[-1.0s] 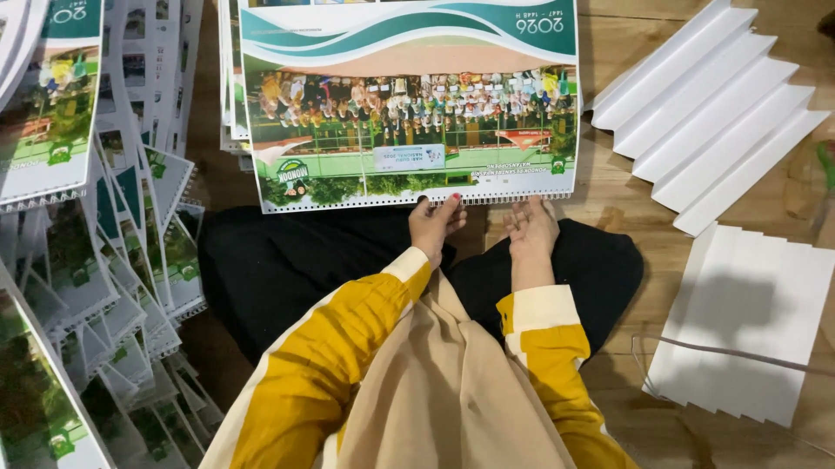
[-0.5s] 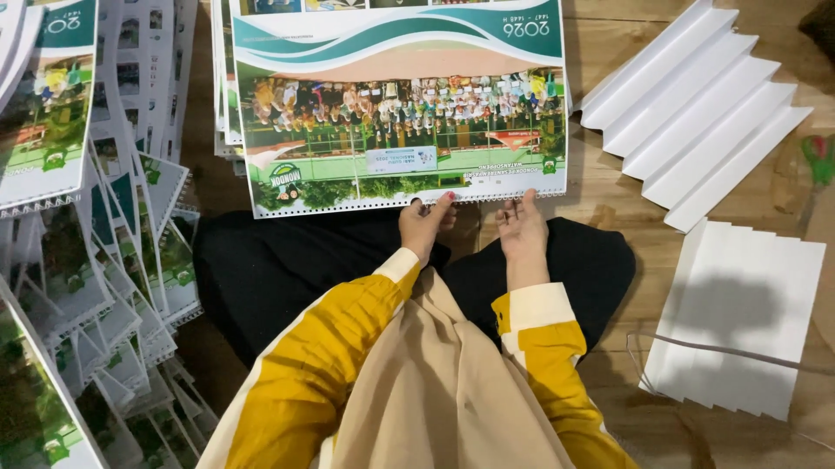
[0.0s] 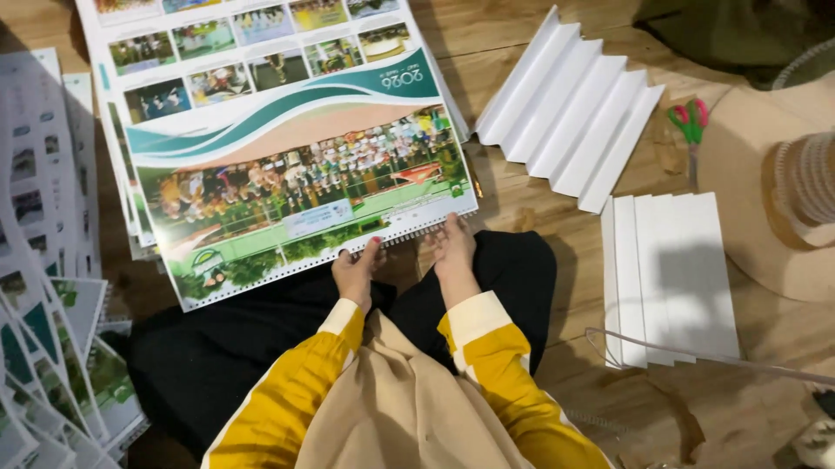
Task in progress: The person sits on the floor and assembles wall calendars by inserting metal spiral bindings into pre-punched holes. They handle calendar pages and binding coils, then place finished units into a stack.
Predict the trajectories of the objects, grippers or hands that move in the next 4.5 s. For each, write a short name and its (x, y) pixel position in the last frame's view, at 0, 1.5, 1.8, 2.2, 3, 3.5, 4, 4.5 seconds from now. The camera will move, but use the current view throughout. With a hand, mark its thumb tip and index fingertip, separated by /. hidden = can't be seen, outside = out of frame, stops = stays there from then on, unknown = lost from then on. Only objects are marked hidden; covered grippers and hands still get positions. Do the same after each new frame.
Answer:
2026 wall calendar with group photo: (287, 133) (289, 107) (291, 114) (294, 126) (302, 114) (306, 128) stops
white metal spiral binding: hidden hidden hidden hidden (540, 123) (501, 108) (307, 290) (291, 278)
left hand: (376, 240)/(364, 256) (353, 236)/(353, 248) (296, 258)/(294, 265) (270, 274)/(272, 282) (296, 270)/(298, 275) (316, 287)/(326, 276) (300, 291)/(306, 278) (281, 286)/(285, 279)
right hand: (449, 214)/(451, 217) (442, 214)/(438, 218) (483, 202)/(502, 199) (538, 163)/(540, 158) (528, 138)/(537, 136) (507, 155)/(516, 154) (367, 274)/(367, 258) (354, 266)/(355, 260)

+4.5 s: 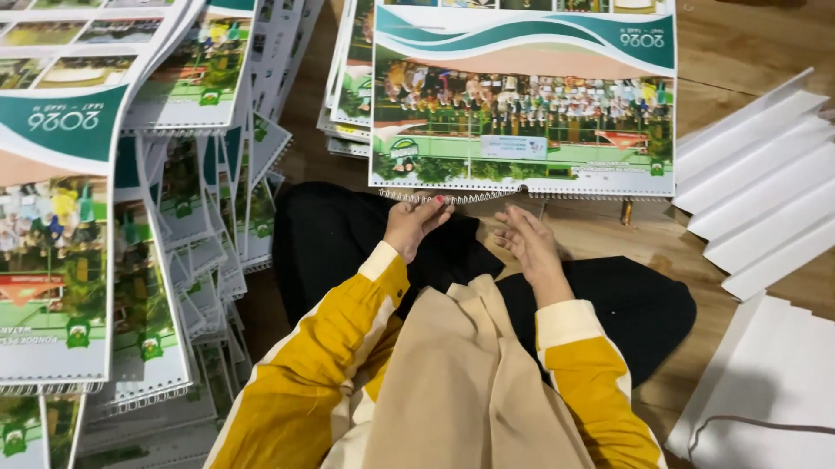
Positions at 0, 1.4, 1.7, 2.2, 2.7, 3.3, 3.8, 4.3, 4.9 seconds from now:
left hand: (440, 199)/(437, 198) (431, 188)/(434, 195) (433, 186)/(434, 198) (427, 187)/(423, 197) (426, 188)/(425, 192) (426, 190)/(423, 189) (420, 184)/(417, 193) (401, 188)/(407, 189) (403, 185)/(400, 198)
right hand: (513, 209)/(507, 207) (500, 186)/(495, 195) (500, 186)/(495, 197) (501, 190)/(499, 200) (502, 188)/(500, 199) (502, 191)/(510, 200) (506, 189)/(511, 196) (516, 191)/(522, 194) (522, 190)/(524, 191)

